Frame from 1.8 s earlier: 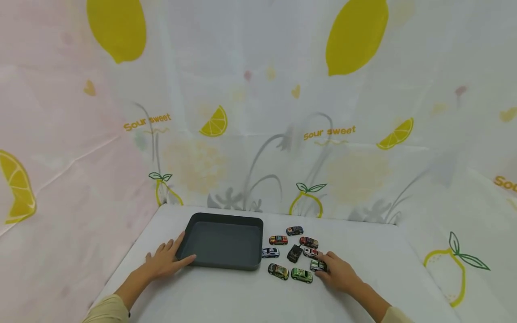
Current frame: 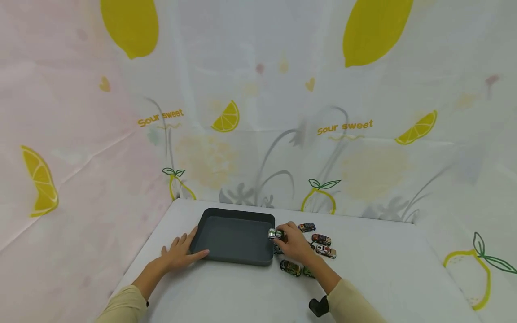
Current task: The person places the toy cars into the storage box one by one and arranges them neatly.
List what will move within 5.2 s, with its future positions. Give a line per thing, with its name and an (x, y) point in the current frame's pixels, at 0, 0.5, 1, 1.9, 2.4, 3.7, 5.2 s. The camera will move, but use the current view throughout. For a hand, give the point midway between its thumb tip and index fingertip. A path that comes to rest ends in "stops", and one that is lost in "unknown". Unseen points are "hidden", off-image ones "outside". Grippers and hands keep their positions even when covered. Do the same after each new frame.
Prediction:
white, blue and green toy car: (275, 233) (252, 232) (235, 235) (211, 242) (209, 240) (203, 240) (204, 242)
right hand: (270, 237) (247, 235) (230, 236) (207, 244) (205, 243) (204, 234) (286, 227)

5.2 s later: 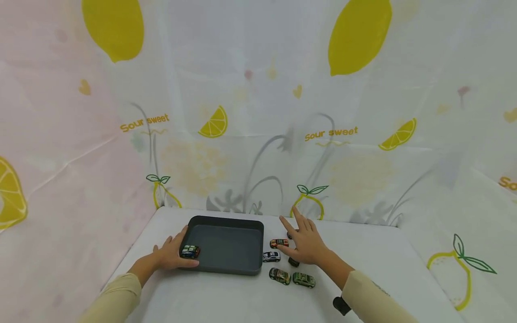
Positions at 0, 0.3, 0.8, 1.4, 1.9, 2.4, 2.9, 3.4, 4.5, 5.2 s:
bright green toy car: (304, 280) (304, 280) (304, 280) (304, 280) (306, 280) (311, 280) (309, 256) (303, 262) (308, 280) (283, 251)
right hand: (275, 233) (280, 242) (280, 259) (289, 272) (299, 283) (305, 285) (304, 262) (295, 264) (304, 285) (279, 254)

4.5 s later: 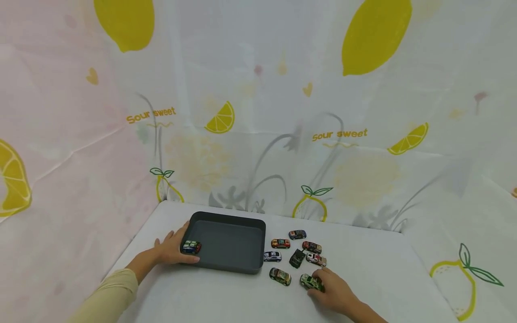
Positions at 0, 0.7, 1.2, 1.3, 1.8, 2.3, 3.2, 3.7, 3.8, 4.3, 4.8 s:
bright green toy car: (311, 283) (286, 251) (264, 241) (260, 239) (239, 232) (218, 236) (204, 236) (199, 236) stops
right hand: (305, 287) (281, 254) (258, 243) (255, 242) (233, 235) (214, 238) (201, 238) stops

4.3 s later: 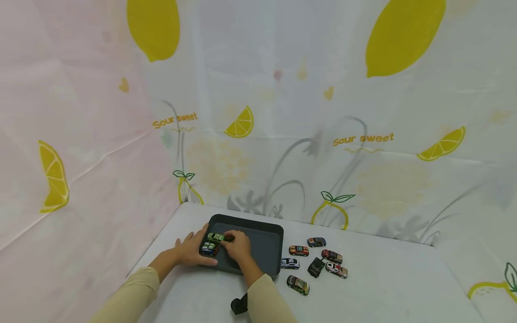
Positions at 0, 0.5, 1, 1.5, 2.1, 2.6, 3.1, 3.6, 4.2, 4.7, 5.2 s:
olive and orange toy car: (298, 284) (298, 284) (298, 284) (298, 284) (298, 284) (298, 284) (298, 284) (298, 284) (300, 285) (300, 277) (293, 254)
right hand: (217, 240) (217, 239) (221, 236) (229, 229) (268, 225) (295, 232) (307, 243) (292, 275) (296, 291) (296, 281) (288, 258)

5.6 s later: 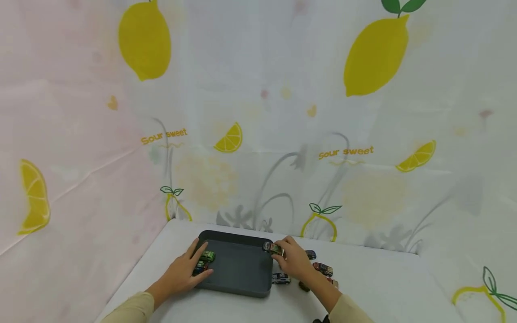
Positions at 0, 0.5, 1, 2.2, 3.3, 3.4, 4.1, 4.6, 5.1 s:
olive and orange toy car: (273, 249) (249, 245) (237, 247) (217, 245) (212, 243) stops
right hand: (268, 251) (244, 249) (235, 251) (218, 247) (211, 245) (210, 245) (212, 243) (226, 236) (279, 234)

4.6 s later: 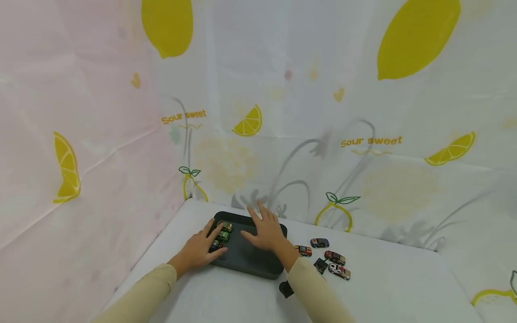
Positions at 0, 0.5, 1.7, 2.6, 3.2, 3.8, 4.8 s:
right hand: (241, 219) (292, 221) (330, 242) (311, 255) (305, 270) (306, 271) (310, 268)

